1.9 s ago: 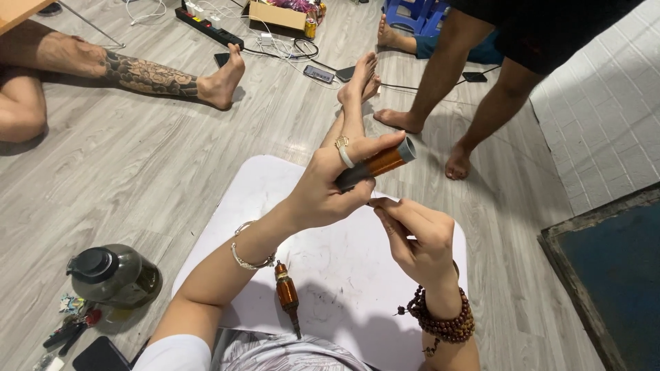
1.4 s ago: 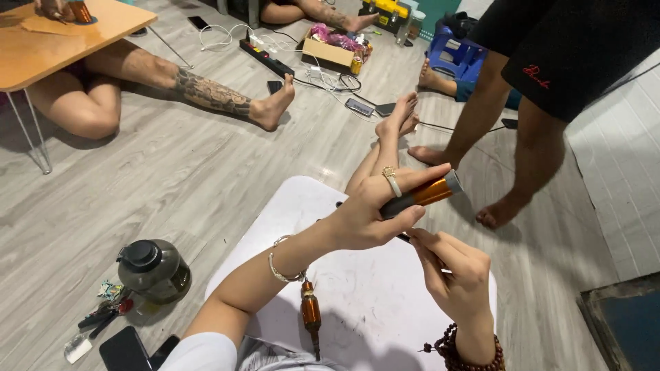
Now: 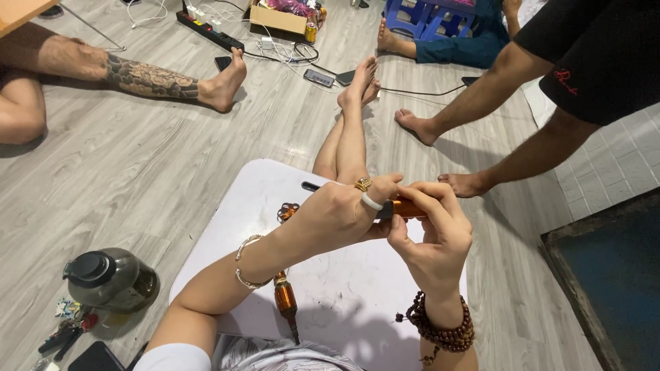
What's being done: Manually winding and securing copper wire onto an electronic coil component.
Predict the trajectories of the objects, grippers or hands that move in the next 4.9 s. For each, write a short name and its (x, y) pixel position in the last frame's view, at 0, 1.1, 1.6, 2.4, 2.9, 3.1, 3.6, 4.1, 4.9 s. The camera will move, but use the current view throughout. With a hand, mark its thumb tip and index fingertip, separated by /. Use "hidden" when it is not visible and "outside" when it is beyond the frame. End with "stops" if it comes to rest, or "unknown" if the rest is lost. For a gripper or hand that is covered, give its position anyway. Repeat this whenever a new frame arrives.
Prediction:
grey tube wound with copper wire: (394, 208) (408, 207) (405, 205) (374, 163) (353, 159) (351, 158) (347, 161) (310, 141) (375, 179)
left hand: (396, 217)/(392, 186) (397, 211)/(403, 195) (397, 207)/(406, 190) (376, 178)/(382, 152) (364, 178)/(361, 134) (358, 174)/(358, 133) (356, 178)/(355, 136) (327, 158)/(313, 115) (378, 196)/(385, 157)
right hand: (389, 210)/(397, 185) (398, 207)/(403, 186) (406, 205)/(419, 168) (387, 207)/(379, 209) (381, 194)/(373, 196) (379, 190)/(371, 193) (381, 184)/(374, 185) (382, 183)/(379, 186) (368, 198)/(368, 200)

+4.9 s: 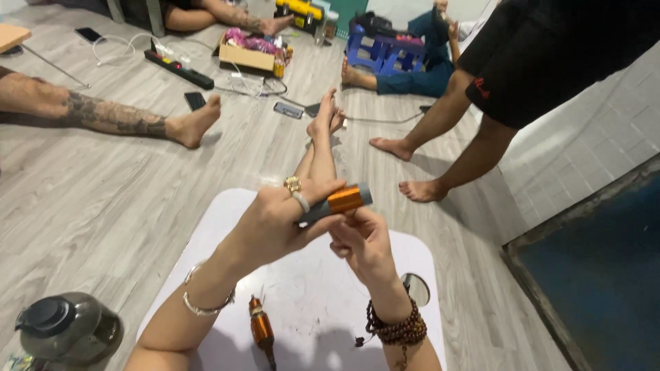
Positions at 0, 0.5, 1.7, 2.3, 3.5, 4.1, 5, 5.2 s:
grey tube wound with copper wire: (336, 203) (346, 221) (343, 215) (323, 209) (221, 207) (140, 199) (342, 218) (352, 224)
left hand: (340, 219)/(343, 183) (346, 233)/(355, 201) (343, 226)/(350, 194) (326, 221)/(329, 189) (247, 216)/(219, 179) (163, 219)/(128, 168) (335, 229)/(330, 213) (352, 234)/(324, 232)
right hand: (335, 223)/(335, 224) (342, 211)/(341, 218) (330, 199)/(338, 202) (346, 193)/(346, 199) (382, 195)/(381, 201) (394, 196)/(392, 203) (365, 224)/(362, 188) (341, 227)/(348, 201)

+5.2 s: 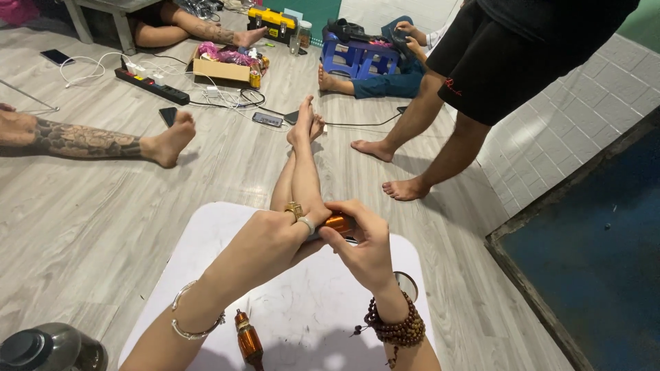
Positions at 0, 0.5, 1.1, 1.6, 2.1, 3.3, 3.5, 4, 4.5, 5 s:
grey tube wound with copper wire: (330, 226) (333, 224) (325, 225) (317, 210) (309, 206) (310, 201) (310, 205) (319, 209) (327, 226) (343, 268)
left hand: (330, 236)/(301, 236) (326, 236)/(321, 219) (330, 242)/(318, 220) (318, 211)/(312, 205) (320, 224)/(315, 199) (309, 216)/(319, 179) (312, 220)/(322, 186) (314, 223)/(315, 207) (318, 240)/(316, 220) (325, 276)/(331, 258)
right hand: (320, 229)/(325, 203) (330, 225)/(336, 200) (360, 220)/(328, 213) (323, 233)/(317, 231) (314, 232)/(312, 237) (324, 238)/(316, 241) (325, 241)/(318, 244) (341, 243)/(337, 237) (349, 238)/(347, 234) (349, 239)/(343, 243)

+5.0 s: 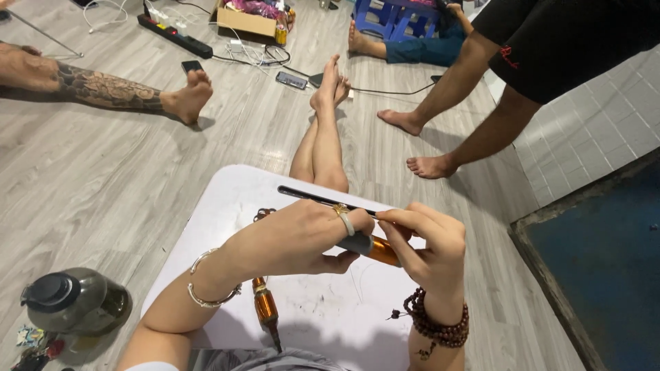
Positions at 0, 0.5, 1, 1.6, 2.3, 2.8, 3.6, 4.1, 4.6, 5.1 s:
grey tube wound with copper wire: (371, 246) (383, 263) (380, 229) (372, 196) (371, 190) (361, 199) (363, 199) (371, 219) (389, 246) (387, 240)
left hand: (351, 252)/(360, 235) (359, 270)/(366, 252) (362, 243)/(373, 217) (362, 218)/(367, 188) (360, 209)/(358, 177) (346, 215)/(355, 195) (354, 216)/(362, 191) (352, 235)/(363, 211) (357, 250)/(376, 229) (360, 252)/(375, 228)
right hand: (382, 217)/(376, 221) (383, 227)/(380, 222) (384, 233)/(386, 219) (369, 229)/(366, 217) (367, 232)/(363, 218) (364, 235)/(360, 229) (369, 255)/(365, 252) (388, 226)/(389, 223) (396, 224)/(394, 219) (375, 211)/(373, 209)

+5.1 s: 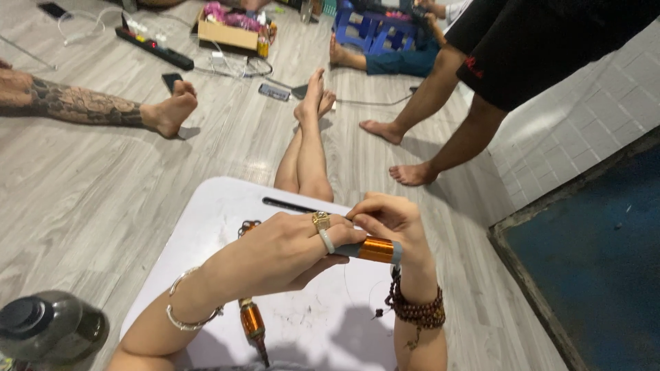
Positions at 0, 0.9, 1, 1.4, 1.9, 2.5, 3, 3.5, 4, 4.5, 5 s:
grey tube wound with copper wire: (365, 248) (361, 222) (360, 223) (352, 221) (350, 221) (346, 225) (354, 224) (356, 223) (357, 232) (346, 243) (346, 238)
left hand: (340, 261)/(353, 237) (346, 237)/(360, 207) (344, 238)/(361, 206) (335, 237)/(353, 204) (336, 235)/(348, 205) (342, 237)/(345, 209) (339, 239)/(348, 210) (336, 236)/(348, 210) (345, 243)/(350, 216) (331, 264)/(333, 237) (336, 265)/(340, 227)
right hand: (354, 221)/(352, 219) (359, 238)/(369, 200) (359, 238)/(368, 202) (350, 236)/(360, 199) (335, 234)/(356, 195) (333, 226)/(348, 203) (349, 234)/(345, 201) (353, 232)/(346, 202) (360, 236)/(350, 213) (339, 242)/(347, 221) (354, 234)/(348, 212)

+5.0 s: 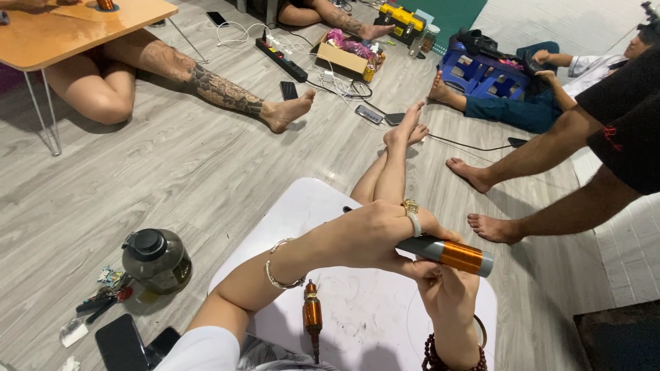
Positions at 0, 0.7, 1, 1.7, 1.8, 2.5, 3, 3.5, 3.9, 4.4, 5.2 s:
grey tube wound with copper wire: (445, 255) (442, 269) (436, 267) (409, 230) (403, 232) (387, 233) (366, 223) (332, 188) (415, 214) (444, 230) (452, 229)
left hand: (428, 276)/(442, 243) (427, 284)/(437, 255) (422, 285)/(434, 256) (411, 248)/(415, 215) (404, 252)/(410, 216) (392, 251)/(392, 215) (374, 242)/(367, 203) (342, 216)/(325, 167) (413, 223)/(421, 199) (438, 242)/(451, 214) (438, 230)/(447, 215)
right hand: (440, 257)/(438, 235) (432, 226)/(431, 222) (430, 217)/(431, 213) (425, 210)/(424, 210) (424, 212)/(423, 210) (432, 216)/(431, 214) (441, 220)/(439, 219) (442, 222)/(440, 223) (485, 221)/(494, 188) (431, 242)/(420, 246) (444, 268)/(442, 260)

